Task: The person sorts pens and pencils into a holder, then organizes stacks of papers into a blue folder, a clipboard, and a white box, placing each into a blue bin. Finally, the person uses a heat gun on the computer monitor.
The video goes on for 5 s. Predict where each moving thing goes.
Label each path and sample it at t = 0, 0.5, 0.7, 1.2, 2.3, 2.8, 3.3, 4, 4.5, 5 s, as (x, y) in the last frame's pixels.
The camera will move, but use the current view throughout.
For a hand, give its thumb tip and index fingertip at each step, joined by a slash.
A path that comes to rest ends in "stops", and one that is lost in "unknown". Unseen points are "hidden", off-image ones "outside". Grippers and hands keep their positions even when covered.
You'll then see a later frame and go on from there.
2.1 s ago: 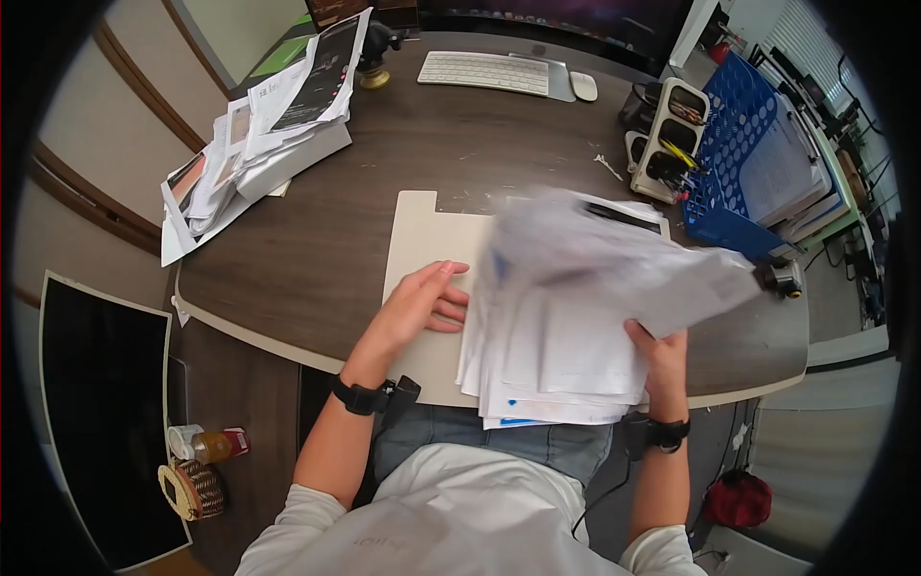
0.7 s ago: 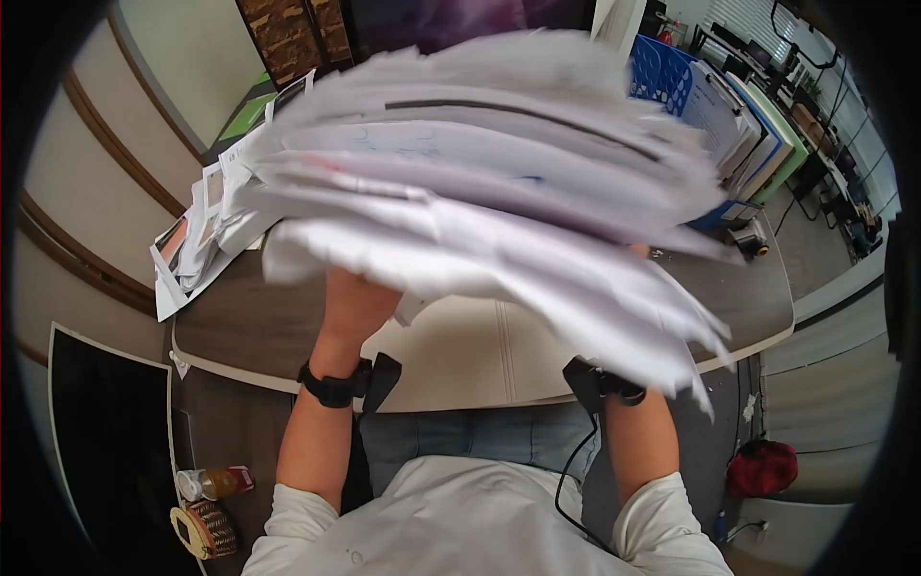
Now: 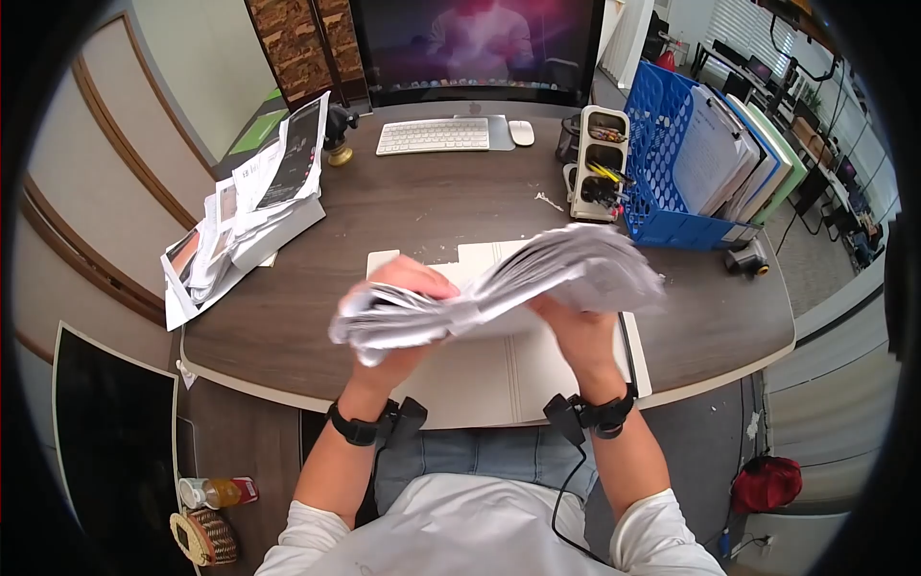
stack of white printed forms: (497, 295) (472, 264) (468, 259) (477, 241) (483, 277) (496, 258) (494, 271) (481, 288) (479, 315) (486, 281)
left hand: (462, 329)/(441, 290) (400, 270)/(341, 229) (407, 262)/(352, 208) (398, 257)/(390, 230) (435, 314)/(414, 276) (441, 298)/(414, 249) (433, 285)/(378, 207) (400, 296)/(393, 270) (382, 293)/(382, 256) (393, 269)/(384, 227)
right hand: (518, 304)/(540, 258) (526, 287)/(585, 211) (531, 268)/(596, 188) (500, 276)/(515, 250) (514, 295)/(526, 273) (523, 300)/(544, 260) (535, 298)/(596, 211) (525, 322)/(534, 288) (547, 311)/(558, 266) (524, 288)/(538, 251)

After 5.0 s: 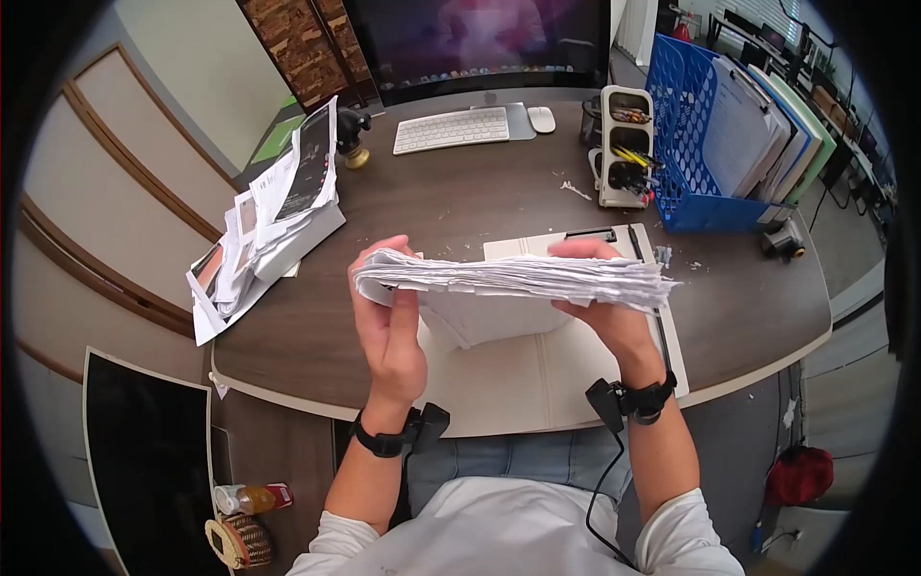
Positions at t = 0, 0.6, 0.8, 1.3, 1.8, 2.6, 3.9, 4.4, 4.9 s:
stack of white printed forms: (507, 291) (509, 247) (511, 303) (519, 347) (586, 361) (613, 335) (601, 324) stops
gray clipboard folder: (535, 360) (535, 360) (535, 360) (535, 360) (535, 360) (550, 335) (533, 324) (527, 334) (525, 334)
left hand: (404, 285)/(393, 240) (479, 300)/(466, 267) (457, 292)/(460, 276) (444, 286)/(441, 270) (532, 272)/(533, 264) (566, 242)/(560, 222) (580, 220)/(580, 214) (585, 228)/(584, 226) (589, 241)/(588, 228)
right hand: (549, 294)/(563, 253) (541, 307)/(545, 287) (544, 327)/(546, 313) (564, 363)/(565, 351) (631, 375)/(628, 366) (658, 355)/(659, 337) (648, 331)/(651, 313) stops

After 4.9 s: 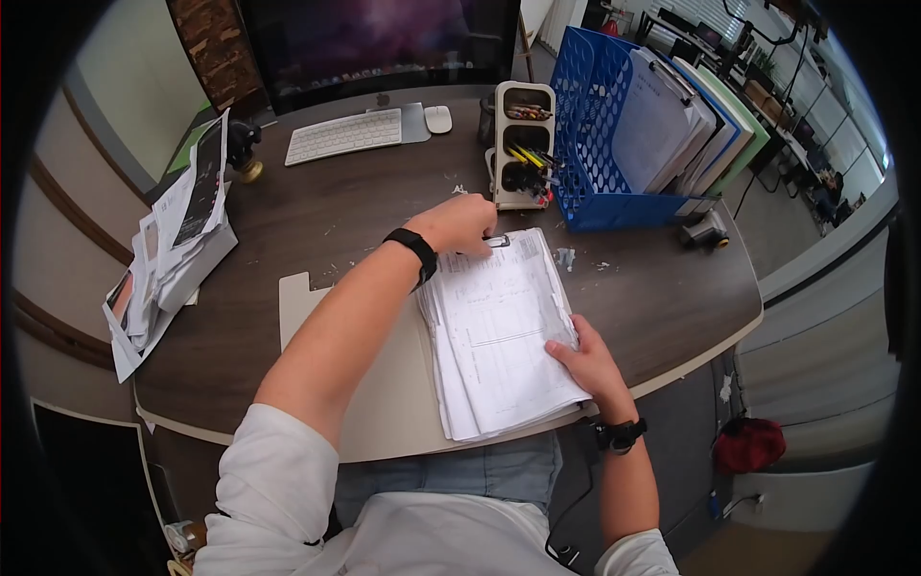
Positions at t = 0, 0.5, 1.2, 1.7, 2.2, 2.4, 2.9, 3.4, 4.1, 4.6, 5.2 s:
gray clipboard folder: (410, 357) (419, 353) (384, 367) (446, 345) (551, 328) (678, 228) (696, 82) (636, 118) stops
paper stack topped with black screenshot printout: (173, 238) (173, 238) (173, 238) (173, 238) (173, 238) (173, 238) (173, 238) (173, 238) (173, 238) (194, 302) (385, 330)
white file box: (199, 265) (199, 265) (199, 265) (199, 265) (199, 265) (199, 265) (199, 265) (199, 265) (198, 274) (233, 374) (378, 446)
left hand: (480, 250)/(479, 235) (312, 333)/(294, 291) (259, 365)/(327, 337) (392, 353)/(367, 317) (428, 363)/(430, 299) (433, 286)/(418, 227) (352, 285)/(360, 277) (344, 283)/(352, 274) (146, 300)/(153, 304) (192, 383)/(204, 386) (408, 457)/(420, 450)
right hand: (547, 345)/(551, 323) (572, 352)/(592, 315) (551, 328)/(545, 314) (512, 366)/(530, 327) (573, 402)/(582, 351) (652, 342)/(673, 309) (687, 131)/(700, 140) (650, 194)/(664, 194) (521, 279)/(526, 289) (483, 277)/(488, 279) (522, 328)/(533, 299)

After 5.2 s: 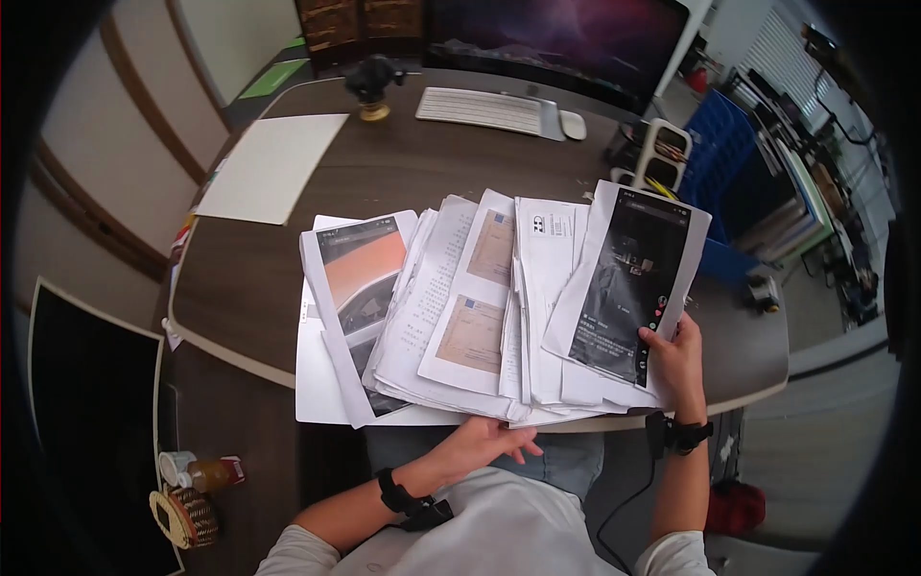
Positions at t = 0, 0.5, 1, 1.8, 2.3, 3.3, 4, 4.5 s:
paper stack topped with black screenshot printout: (511, 305) (523, 317) (524, 321) (523, 313) (495, 307) (533, 276) (487, 292) (478, 320)
left hand: (525, 431)/(529, 426) (360, 344)/(346, 316) (442, 312)/(435, 288) (472, 298)/(479, 296) (418, 296)/(422, 286) (393, 291)/(408, 288) (395, 296)/(406, 287) (404, 304)/(408, 286)
right hand: (638, 333)/(651, 311) (641, 343)/(660, 313) (624, 350)/(638, 328) (576, 357)/(577, 335) (586, 309)/(577, 292) (637, 280)/(640, 272) (563, 293)/(568, 273) (541, 323)/(550, 284)

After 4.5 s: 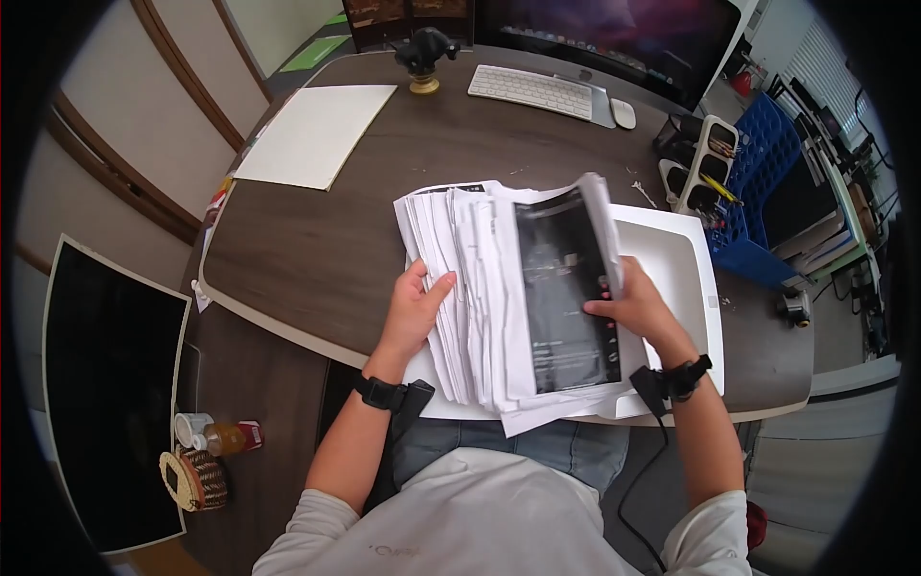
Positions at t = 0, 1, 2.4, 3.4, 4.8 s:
paper stack topped with black screenshot printout: (521, 300) (542, 283) (531, 310) (609, 244) (627, 248)
left hand: (450, 276)/(455, 258) (457, 263)/(470, 266) (492, 274)/(482, 251) (546, 225)/(459, 109) (570, 208)/(533, 146)
right hand: (586, 307)/(597, 269) (608, 282)/(617, 269) (573, 343)/(587, 276) (657, 285)/(675, 244) (643, 277)/(666, 241)

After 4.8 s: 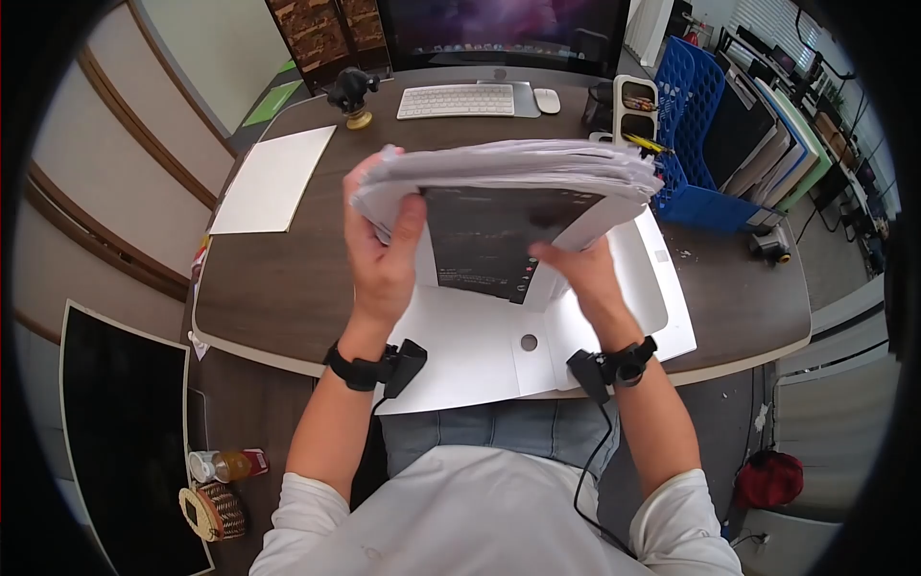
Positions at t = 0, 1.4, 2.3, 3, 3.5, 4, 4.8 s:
paper stack topped with black screenshot printout: (501, 216) (466, 218) (456, 198) (469, 208) (469, 216) (482, 193) (473, 207)
left hand: (409, 195)/(380, 156) (364, 241)/(334, 146) (338, 187)/(334, 188) (423, 212)/(363, 139) (439, 205)/(424, 171) (386, 209)/(373, 181) (409, 255)/(388, 217)
right hand: (541, 241)/(565, 203) (522, 219)/(583, 128) (548, 178)/(548, 160) (530, 179)/(615, 93) (544, 205)/(554, 118) (531, 212)/(557, 184) (522, 262)/(517, 237)

